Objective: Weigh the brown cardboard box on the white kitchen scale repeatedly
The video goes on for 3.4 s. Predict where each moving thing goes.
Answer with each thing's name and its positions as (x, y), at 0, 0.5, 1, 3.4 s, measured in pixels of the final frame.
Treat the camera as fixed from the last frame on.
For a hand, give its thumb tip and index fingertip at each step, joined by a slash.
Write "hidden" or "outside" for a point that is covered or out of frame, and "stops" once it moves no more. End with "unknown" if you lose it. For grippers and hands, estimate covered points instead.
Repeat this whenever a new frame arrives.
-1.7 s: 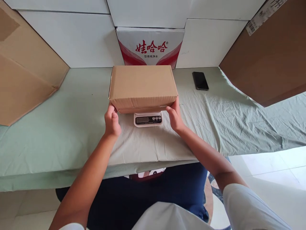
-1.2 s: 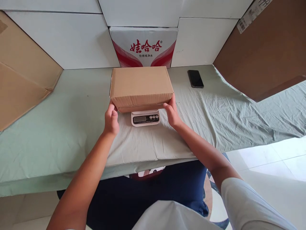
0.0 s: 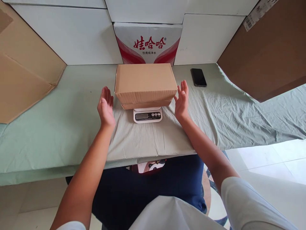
small brown cardboard box: (146, 85) (146, 85) (145, 85) (141, 69)
left hand: (101, 99)/(105, 87) (106, 100)/(109, 86) (111, 104)/(123, 92) (91, 69)/(106, 67)
right hand: (181, 92)/(183, 79) (178, 93)/(178, 80) (171, 95)/(169, 82) (165, 66)/(162, 63)

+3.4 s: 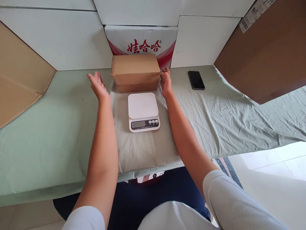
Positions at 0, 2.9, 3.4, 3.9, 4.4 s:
small brown cardboard box: (136, 73) (140, 93) stops
right hand: (162, 70)/(158, 66) (167, 103)/(166, 85) (167, 102)/(167, 85) (166, 102)/(167, 84) (176, 98)/(174, 81)

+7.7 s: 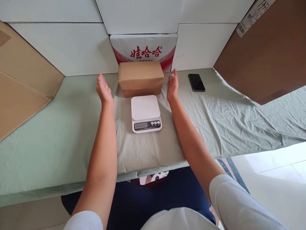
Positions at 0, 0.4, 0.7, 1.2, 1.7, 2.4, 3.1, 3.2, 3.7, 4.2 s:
small brown cardboard box: (141, 79) (141, 79) (140, 79) (137, 68) (143, 90) (143, 94) stops
left hand: (92, 75)/(102, 73) (94, 71)/(109, 71) (111, 72)/(121, 74) (97, 57)/(115, 62) (100, 106)/(115, 90) (104, 110)/(120, 96) stops
right hand: (172, 73)/(172, 68) (175, 69)/(169, 65) (160, 71)/(155, 70) (163, 61)/(155, 55) (174, 97)/(170, 81) (166, 101)/(169, 82) stops

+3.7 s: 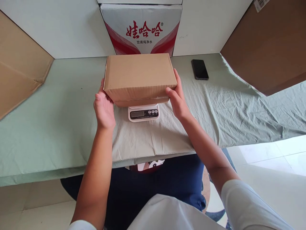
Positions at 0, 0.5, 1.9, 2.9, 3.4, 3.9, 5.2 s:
small brown cardboard box: (140, 79) (139, 79) (141, 79) (134, 42) (138, 60) (138, 63) (134, 49)
left hand: (94, 93)/(110, 76) (93, 92)/(112, 78) (75, 95)/(98, 75) (68, 25)/(102, 30) (99, 55)/(119, 59) (105, 61)/(118, 60) (88, 42)/(109, 49)
right hand: (163, 89)/(171, 66) (164, 88)/(170, 66) (192, 78)/(184, 67) (171, 42)/(163, 36) (162, 54)/(157, 44) unknown

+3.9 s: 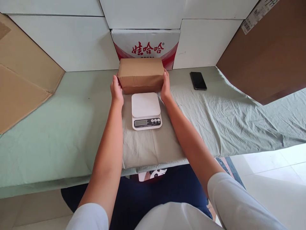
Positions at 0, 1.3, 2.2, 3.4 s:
small brown cardboard box: (142, 75) (139, 65) (144, 90) (145, 92)
left hand: (112, 74)/(123, 73) (100, 61)/(117, 65) (111, 106)/(119, 91) (100, 106)/(106, 88)

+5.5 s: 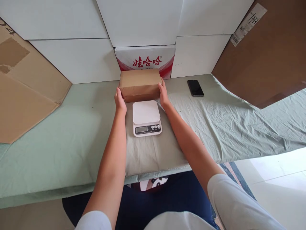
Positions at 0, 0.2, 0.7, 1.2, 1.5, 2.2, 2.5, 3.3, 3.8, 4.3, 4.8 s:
small brown cardboard box: (141, 86) (141, 85) (140, 85) (139, 74) (142, 92) (144, 101) (143, 100) (144, 100) (144, 100) (144, 100) (143, 76)
left hand: (116, 88)/(124, 83) (94, 84)/(102, 79) (112, 84)/(124, 83) (106, 77)/(120, 76) (103, 108)/(116, 93) (109, 119)/(121, 103) (109, 117)/(121, 103) (103, 120)/(109, 102) (104, 120)/(109, 102) (109, 120)/(119, 103) (115, 82)/(121, 81)
right hand: (160, 82)/(156, 75) (166, 78)/(166, 73) (159, 80)/(157, 75) (162, 71)/(157, 63) (168, 95)/(167, 79) (169, 106)/(168, 91) (169, 106)/(168, 91) (176, 104)/(175, 91) (176, 103)/(173, 91) (173, 105)/(169, 92) (166, 78)/(168, 64)

